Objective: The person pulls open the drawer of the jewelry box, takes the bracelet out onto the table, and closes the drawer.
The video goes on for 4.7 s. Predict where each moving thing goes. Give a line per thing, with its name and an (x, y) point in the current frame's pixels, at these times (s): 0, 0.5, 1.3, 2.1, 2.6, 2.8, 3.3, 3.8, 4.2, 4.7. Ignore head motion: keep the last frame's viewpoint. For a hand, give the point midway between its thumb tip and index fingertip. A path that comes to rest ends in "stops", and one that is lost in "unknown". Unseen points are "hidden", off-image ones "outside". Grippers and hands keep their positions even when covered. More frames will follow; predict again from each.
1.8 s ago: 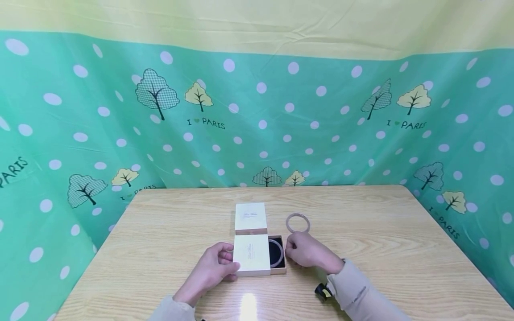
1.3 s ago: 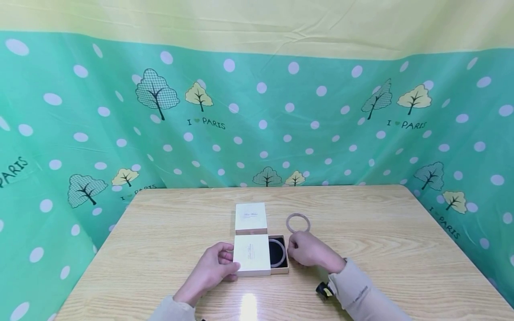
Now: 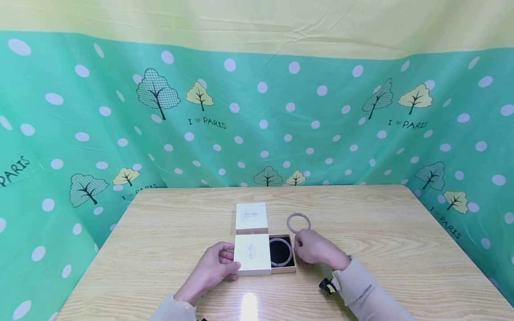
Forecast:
right hand: (296, 253) (297, 253) (290, 241) (272, 249) (270, 251) (271, 251) (271, 252) stops

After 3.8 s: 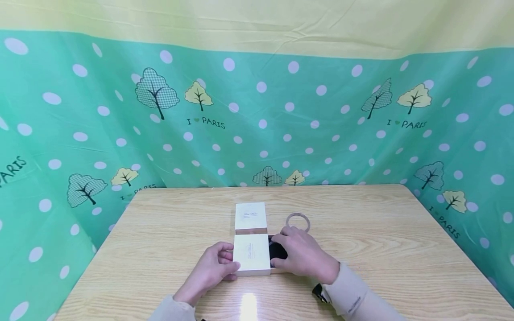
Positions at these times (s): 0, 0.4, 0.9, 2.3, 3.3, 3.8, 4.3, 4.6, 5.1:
pale purple bangle bracelet: (279, 251) (279, 252) (279, 252) (278, 249) (284, 248) (291, 247) (299, 246) (303, 246) (308, 246)
right hand: (269, 253) (270, 253) (269, 255) (270, 256) (278, 253) (284, 249) (292, 248) (296, 250) (301, 253)

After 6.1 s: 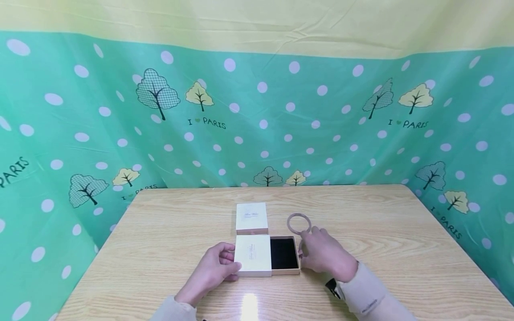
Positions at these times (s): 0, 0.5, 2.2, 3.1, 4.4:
right hand: (302, 260) (301, 261) (302, 262) (298, 254) (291, 253)

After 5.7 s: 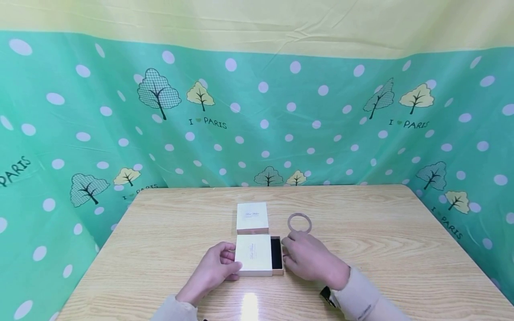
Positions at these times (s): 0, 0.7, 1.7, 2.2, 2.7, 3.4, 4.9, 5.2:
right hand: (283, 255) (278, 258) (272, 258) (271, 258) (267, 243) (261, 246) (263, 250) (263, 251)

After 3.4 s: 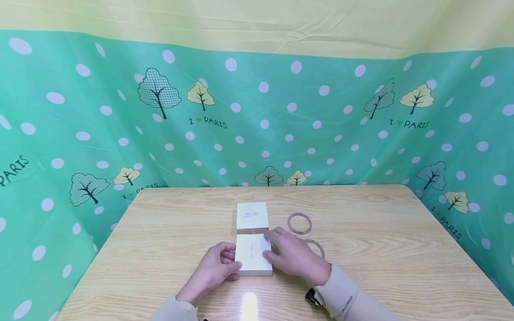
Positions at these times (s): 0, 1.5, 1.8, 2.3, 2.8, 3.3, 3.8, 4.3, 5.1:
right hand: (261, 246) (263, 250) (263, 250) (264, 255) (266, 258) (265, 260) (265, 262) (265, 267) unknown

